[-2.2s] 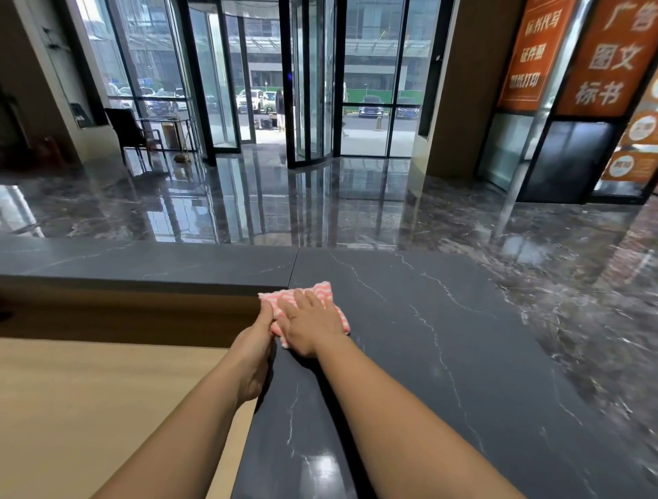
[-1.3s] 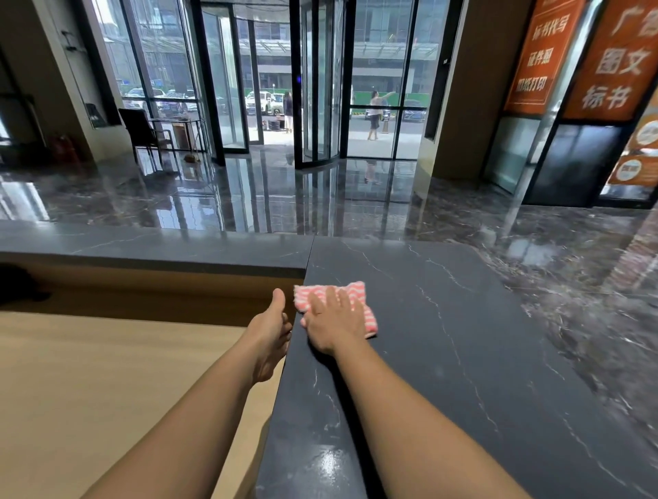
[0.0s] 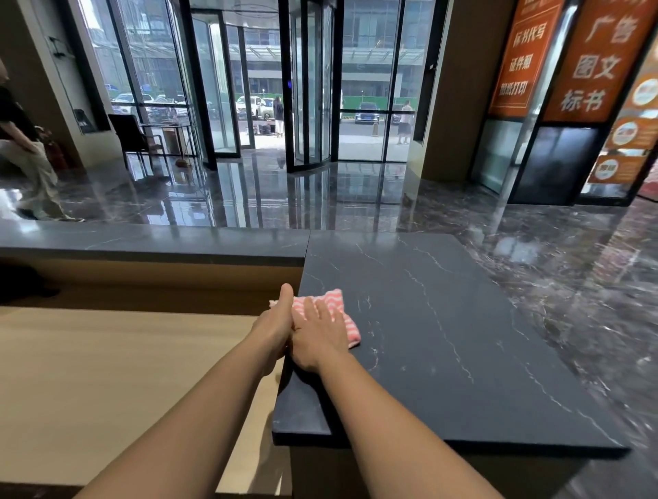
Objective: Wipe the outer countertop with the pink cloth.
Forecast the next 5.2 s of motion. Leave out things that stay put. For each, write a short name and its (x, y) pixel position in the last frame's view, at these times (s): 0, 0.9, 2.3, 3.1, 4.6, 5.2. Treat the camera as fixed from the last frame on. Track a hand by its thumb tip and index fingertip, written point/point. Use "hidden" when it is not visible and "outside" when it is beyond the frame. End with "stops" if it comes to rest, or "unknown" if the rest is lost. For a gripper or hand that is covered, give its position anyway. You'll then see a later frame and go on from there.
pink and white striped cloth: (321, 317) (403, 327) (402, 371) (446, 398) (302, 370) (307, 293)
left hand: (287, 282)/(297, 312) (288, 306)/(300, 342) (301, 325)/(296, 373) (292, 335)/(282, 371) (281, 329)/(299, 360) (293, 266)/(308, 295)
right hand: (292, 328)/(292, 300) (373, 326)/(377, 309) (364, 370)/(371, 341) (417, 402)/(409, 366) (291, 370)/(288, 356) (296, 293)/(295, 283)

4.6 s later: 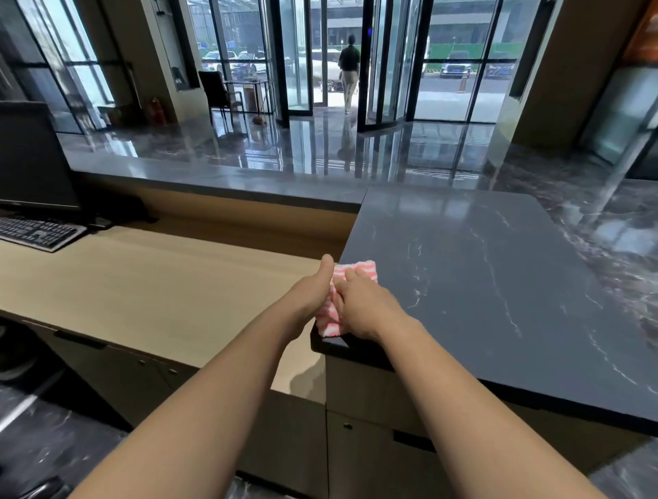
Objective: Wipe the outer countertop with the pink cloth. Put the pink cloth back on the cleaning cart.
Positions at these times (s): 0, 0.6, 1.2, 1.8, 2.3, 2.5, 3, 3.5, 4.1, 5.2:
pink and white striped cloth: (344, 295) (359, 235) (366, 227) (349, 281) (352, 324) (366, 328) (509, 364) (627, 383) (491, 354) (296, 300)
left hand: (328, 253)/(342, 287) (347, 206)/(359, 235) (351, 204)/(356, 223) (332, 254)/(347, 278) (342, 344)/(337, 331) (357, 344)/(353, 336) (501, 393)/(496, 382) (628, 423)/(620, 399) (479, 380)/(492, 349) (288, 299)/(287, 309)
right hand: (334, 292)/(333, 282) (348, 233)/(349, 225) (354, 226)/(356, 217) (336, 281)/(340, 265) (342, 358)/(338, 305) (360, 358)/(359, 315) (519, 388)/(493, 345) (647, 427)/(626, 416) (498, 384)/(494, 384) (338, 268)/(344, 291)

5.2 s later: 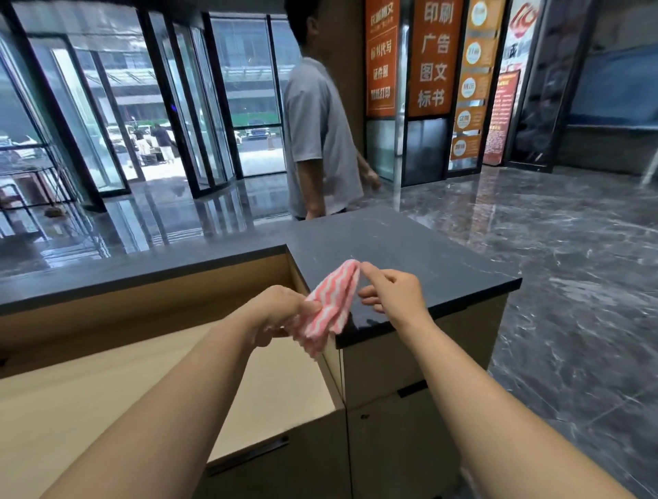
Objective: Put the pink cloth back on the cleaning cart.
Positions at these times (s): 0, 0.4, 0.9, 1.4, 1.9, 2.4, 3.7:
pink and white striped cloth: (329, 306) (375, 289) (510, 288) outside outside outside outside
left hand: (321, 309)/(319, 320) (374, 294)/(377, 296) (541, 264)/(514, 265) outside outside outside outside
right hand: (359, 263)/(359, 283) (385, 269)/(382, 281) (523, 274)/(519, 288) outside outside outside outside

